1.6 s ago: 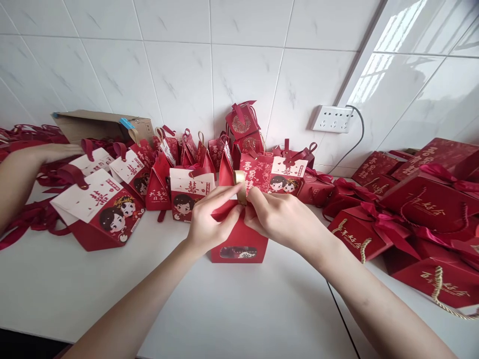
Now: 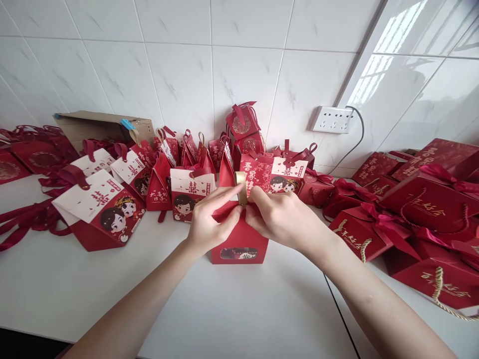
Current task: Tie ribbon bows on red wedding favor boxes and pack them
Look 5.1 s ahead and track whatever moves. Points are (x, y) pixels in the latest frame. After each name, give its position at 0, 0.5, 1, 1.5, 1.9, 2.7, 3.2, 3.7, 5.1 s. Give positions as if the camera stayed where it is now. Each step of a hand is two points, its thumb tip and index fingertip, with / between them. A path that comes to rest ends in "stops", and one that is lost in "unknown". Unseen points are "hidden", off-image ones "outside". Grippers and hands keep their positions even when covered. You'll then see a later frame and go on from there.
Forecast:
left hand: (237, 205)/(248, 184) (236, 203)/(248, 185) (236, 202)/(239, 181) (236, 201)/(238, 190) (236, 202)/(238, 191) (236, 203)/(238, 205) (237, 202)/(245, 207) (238, 202)/(246, 203) (236, 200)/(246, 200)
right hand: (251, 204)/(255, 208) (253, 204)/(256, 208) (252, 203)/(255, 208) (252, 204)/(257, 209) (252, 204)/(256, 210) (248, 197)/(250, 207) (246, 194)/(250, 204) (249, 198)/(251, 205) (250, 204)/(254, 213)

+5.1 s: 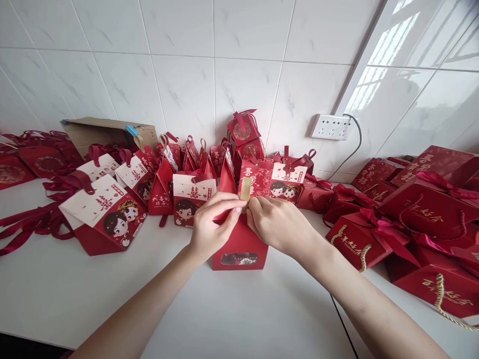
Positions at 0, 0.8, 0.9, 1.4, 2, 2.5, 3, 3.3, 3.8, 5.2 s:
left hand: (238, 206)/(247, 206) (238, 206)/(247, 207) (238, 206)/(247, 206) (238, 205)/(247, 206) (237, 207)/(247, 207) (237, 206)/(247, 206) (236, 207)/(247, 206) (236, 206)/(247, 206) (237, 205)/(247, 207) (240, 208)/(237, 203)

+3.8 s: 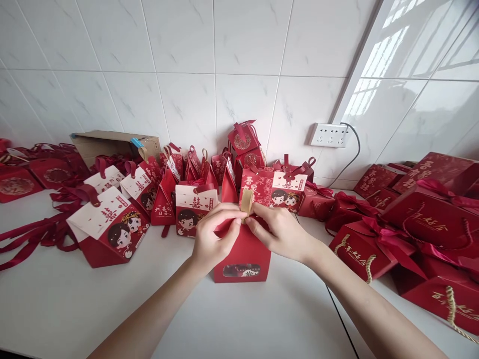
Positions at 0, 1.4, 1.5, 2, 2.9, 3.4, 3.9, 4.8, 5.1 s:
left hand: (239, 217)/(248, 219) (241, 219)/(238, 214) (241, 219)/(239, 215) (241, 218)/(240, 216) stops
right hand: (250, 220)/(251, 227) (255, 223)/(254, 228) (255, 224)/(254, 227) (255, 224)/(257, 227) (253, 224)/(258, 227) (255, 230)/(252, 228) (250, 222)/(257, 226) (249, 210)/(253, 219) (249, 210)/(256, 219)

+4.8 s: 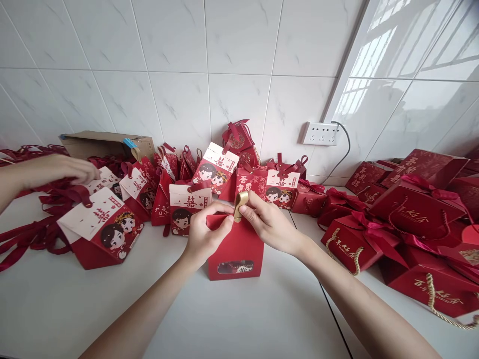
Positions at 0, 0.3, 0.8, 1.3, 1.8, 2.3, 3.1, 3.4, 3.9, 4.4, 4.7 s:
right hand: (241, 208)/(245, 216) (241, 207)/(248, 216) (242, 213)/(247, 217) (245, 220)/(243, 219) stops

